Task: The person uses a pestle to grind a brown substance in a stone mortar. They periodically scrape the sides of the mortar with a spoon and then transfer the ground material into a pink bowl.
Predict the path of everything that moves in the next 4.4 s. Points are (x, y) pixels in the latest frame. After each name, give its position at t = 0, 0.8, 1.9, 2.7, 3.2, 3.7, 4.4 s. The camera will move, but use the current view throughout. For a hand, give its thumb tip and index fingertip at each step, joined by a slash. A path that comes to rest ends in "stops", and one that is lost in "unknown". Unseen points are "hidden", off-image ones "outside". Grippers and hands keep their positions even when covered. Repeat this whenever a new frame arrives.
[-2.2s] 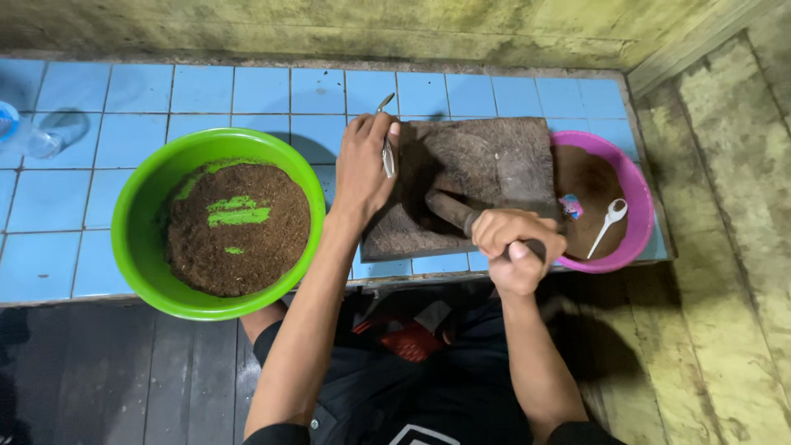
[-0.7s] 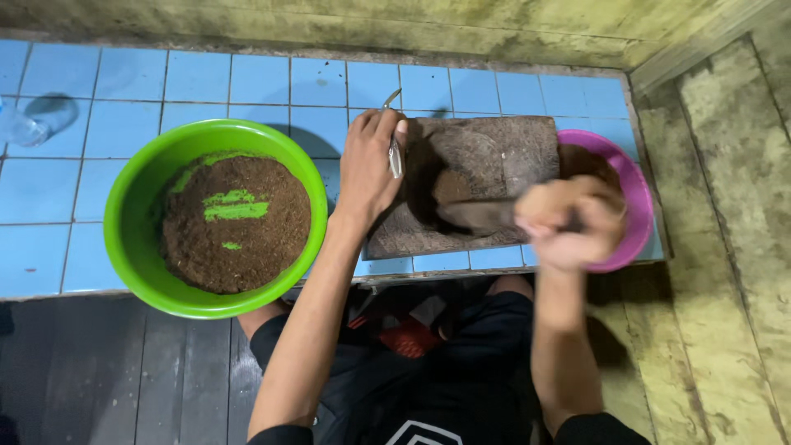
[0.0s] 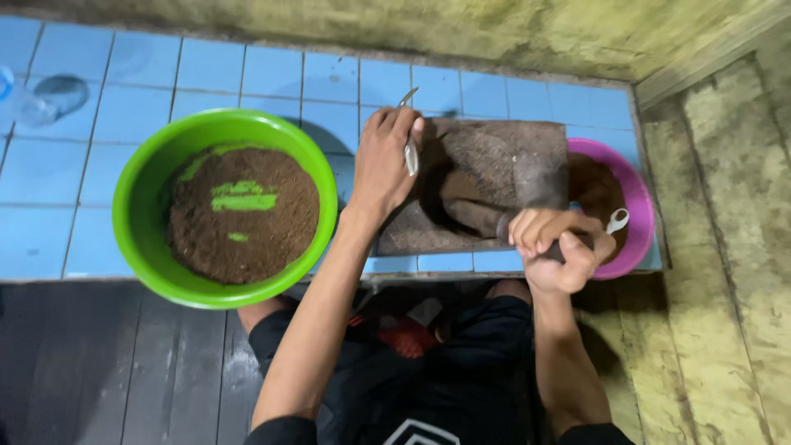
dark wooden pestle: (507, 227) (533, 228) (538, 227) (505, 221) (506, 219) (513, 219) (512, 226)
right hand: (563, 241)/(539, 254) (629, 272)/(594, 270) (621, 279)/(581, 273) (544, 249)/(522, 257) (560, 247)/(535, 250) (576, 242)/(546, 245) (571, 250)/(546, 258)

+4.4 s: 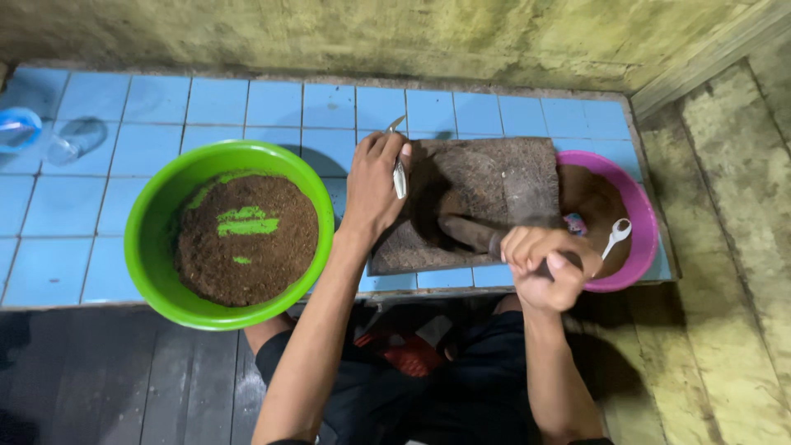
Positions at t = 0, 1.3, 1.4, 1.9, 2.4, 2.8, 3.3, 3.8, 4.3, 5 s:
dark wooden pestle: (496, 242) (492, 246) (471, 231) (522, 242) (511, 223) (521, 253) (524, 251) (515, 251) (499, 246) (516, 243)
right hand: (553, 264)/(531, 273) (563, 293)/(533, 288) (502, 245)/(488, 252) (610, 266)/(572, 270) (597, 257)/(562, 260) (604, 291)/(568, 287) (608, 279)/(574, 280) (602, 279)/(566, 280) (564, 271)/(537, 274) (605, 287)/(563, 282)

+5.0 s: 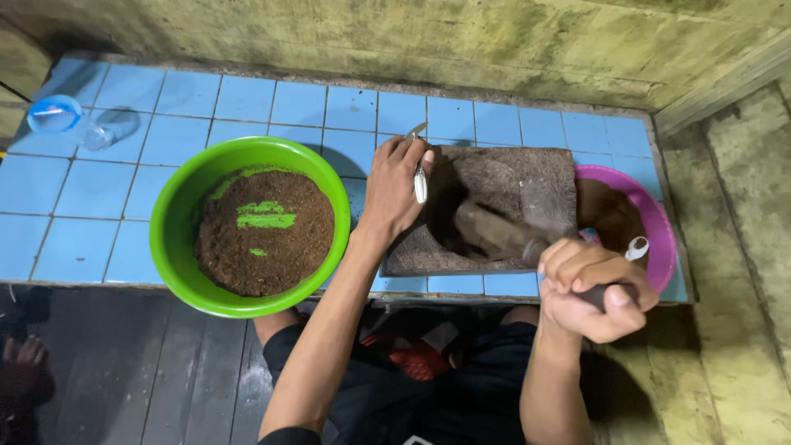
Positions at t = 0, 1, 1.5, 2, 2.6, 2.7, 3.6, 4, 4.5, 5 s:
dark wooden pestle: (533, 251) (540, 259) (538, 254) (528, 251) (547, 251) (565, 252) (528, 247) (502, 243) (501, 239) (506, 236)
right hand: (621, 300)/(578, 293) (634, 301)/(596, 299) (626, 281)/(589, 287) (593, 271)/(569, 277) (625, 272)/(593, 276) (657, 284)/(619, 286) (597, 267)/(568, 274) (548, 263)/(526, 272) (541, 258)/(521, 267) (546, 255)/(525, 264)

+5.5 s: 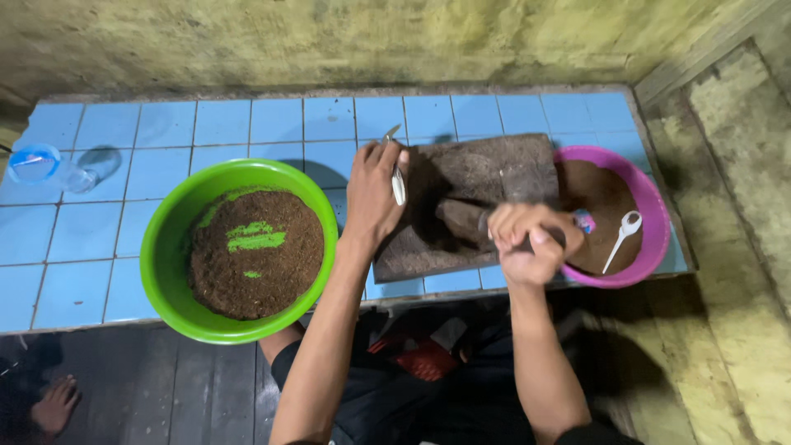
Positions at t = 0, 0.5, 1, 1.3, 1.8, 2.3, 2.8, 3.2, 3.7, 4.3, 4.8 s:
dark wooden pestle: (487, 224) (510, 233) (525, 234) (524, 243) (519, 245) (501, 238) (497, 236) (580, 238) (564, 229) stops
metal spoon: (397, 169) (396, 171) (398, 170) (395, 170) (396, 170) (397, 170) (399, 169) (395, 178) (436, 200) (443, 209) (445, 209)
left hand: (403, 153)/(405, 161) (402, 155)/(408, 162) (407, 155)/(413, 154) (404, 155)/(411, 155) (405, 155)/(412, 157) (405, 156)/(411, 160) (408, 154)/(410, 138) (413, 168)/(421, 151) (442, 209)/(442, 179) (445, 228)/(449, 214) (441, 232)/(454, 214)
right hand: (533, 234)/(514, 246) (576, 237)/(552, 250) (599, 229)/(575, 242) (596, 254)/(569, 263) (583, 266)/(556, 272) (557, 256)/(536, 264) (551, 244)/(528, 257) (713, 247)/(674, 260) (678, 228)/(668, 247) stops

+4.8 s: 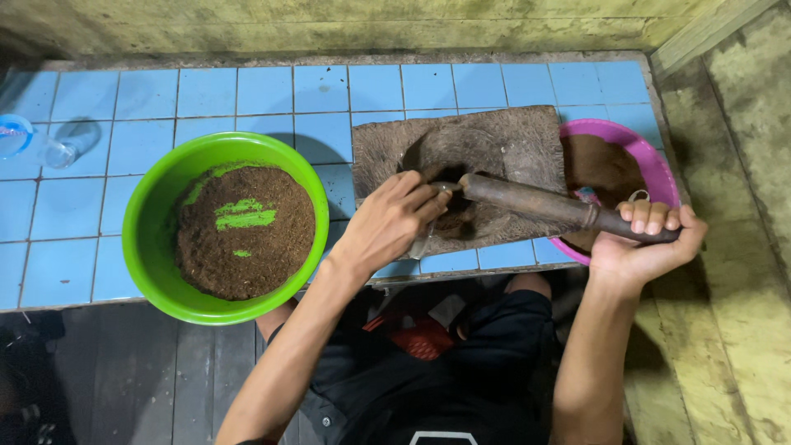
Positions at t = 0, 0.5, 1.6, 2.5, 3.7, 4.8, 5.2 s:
metal spoon: (436, 189) (437, 196) (439, 204) (436, 208) (433, 200) (428, 180) (423, 192)
left hand: (432, 213)/(447, 194) (443, 211)/(452, 192) (435, 210)/(453, 195) (430, 211)/(451, 197) (430, 203)/(446, 193) (435, 179)/(439, 177) (440, 190)/(441, 186)

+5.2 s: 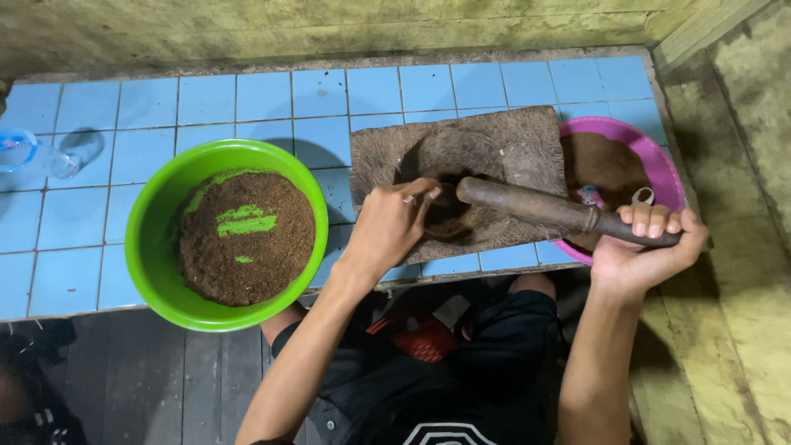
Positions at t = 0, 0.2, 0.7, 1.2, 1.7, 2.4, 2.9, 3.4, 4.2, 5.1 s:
metal spoon: (419, 197) (420, 186) (425, 179) (425, 179) (423, 206) (424, 201) (408, 197) (403, 201) (426, 208) (447, 206)
left hand: (436, 194)/(437, 190) (427, 183)/(429, 178) (429, 173)/(429, 188) (433, 175)/(437, 184) (410, 214)/(437, 198) (432, 207)/(431, 198) (421, 192)/(418, 174) (425, 192)/(427, 180) (432, 228)/(424, 230) (454, 228)/(446, 228)

